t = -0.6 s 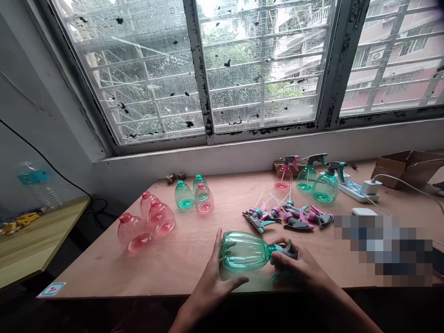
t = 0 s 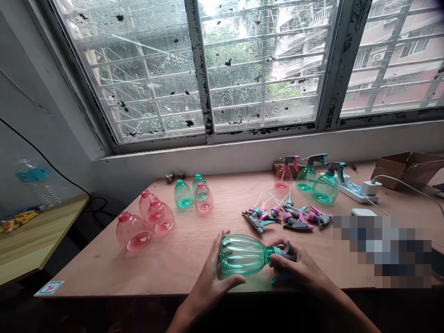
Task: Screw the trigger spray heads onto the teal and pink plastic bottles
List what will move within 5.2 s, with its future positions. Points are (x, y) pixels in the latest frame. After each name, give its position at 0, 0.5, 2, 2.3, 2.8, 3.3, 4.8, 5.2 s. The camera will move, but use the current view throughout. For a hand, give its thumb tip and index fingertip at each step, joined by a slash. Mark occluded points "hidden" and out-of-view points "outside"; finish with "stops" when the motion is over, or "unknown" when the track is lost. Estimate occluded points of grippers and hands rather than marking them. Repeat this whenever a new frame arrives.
left hand: (244, 279)/(222, 229) (243, 274)/(223, 229) stops

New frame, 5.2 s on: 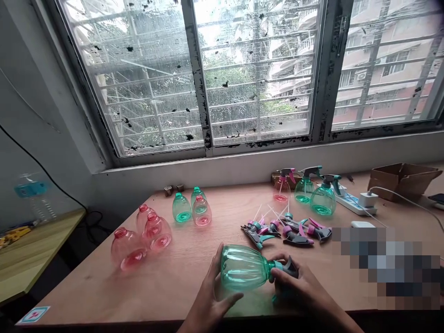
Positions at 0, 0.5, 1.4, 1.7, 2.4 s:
left hand: (242, 294)/(222, 245) (240, 290)/(222, 245) (238, 292)/(222, 245) (235, 291)/(221, 247) (231, 285)/(224, 247)

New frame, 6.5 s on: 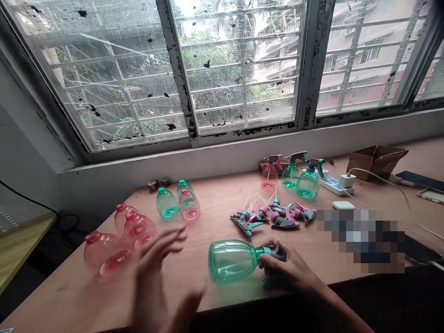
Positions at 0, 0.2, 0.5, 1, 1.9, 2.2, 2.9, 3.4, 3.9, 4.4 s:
left hand: (196, 256)/(181, 226) (216, 252)/(216, 237) (228, 265)/(218, 234) (232, 278)/(216, 234) (233, 281)/(216, 236) (233, 283)/(211, 236) stops

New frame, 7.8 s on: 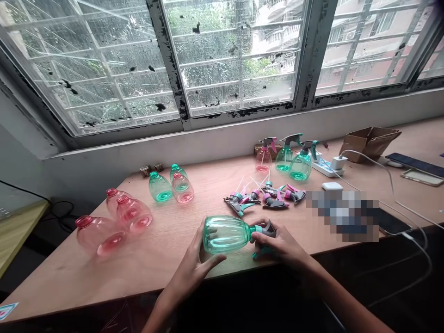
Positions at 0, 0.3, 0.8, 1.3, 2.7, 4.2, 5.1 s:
teal plastic bottle: (226, 235) (225, 236) (224, 236) (221, 232) (210, 227) (226, 242) (229, 241)
gray and teal trigger spray head: (266, 231) (265, 231) (264, 231) (282, 230) (272, 217) (267, 237) (268, 233)
left hand: (222, 252)/(208, 217) (223, 252)/(203, 214) (223, 254)/(205, 216) (220, 247)/(202, 214) (205, 233)/(192, 212) (225, 262)/(206, 218) (226, 264)/(207, 218)
right hand: (252, 235)/(251, 229) (252, 236)/(250, 230) (250, 236)/(248, 230) (279, 236)/(274, 231) (265, 219)/(263, 214) (252, 244)/(254, 235) (254, 239)/(254, 231)

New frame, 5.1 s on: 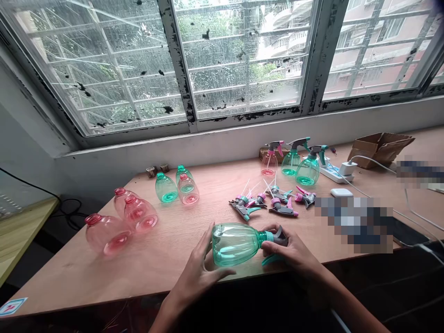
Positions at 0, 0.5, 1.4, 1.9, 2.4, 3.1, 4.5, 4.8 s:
left hand: (232, 268)/(213, 220) (229, 263)/(213, 221) (230, 263)/(212, 221) (228, 263)/(213, 221) (230, 265)/(211, 221) (229, 263)/(214, 221) (228, 260)/(216, 223) (223, 253)/(216, 224)

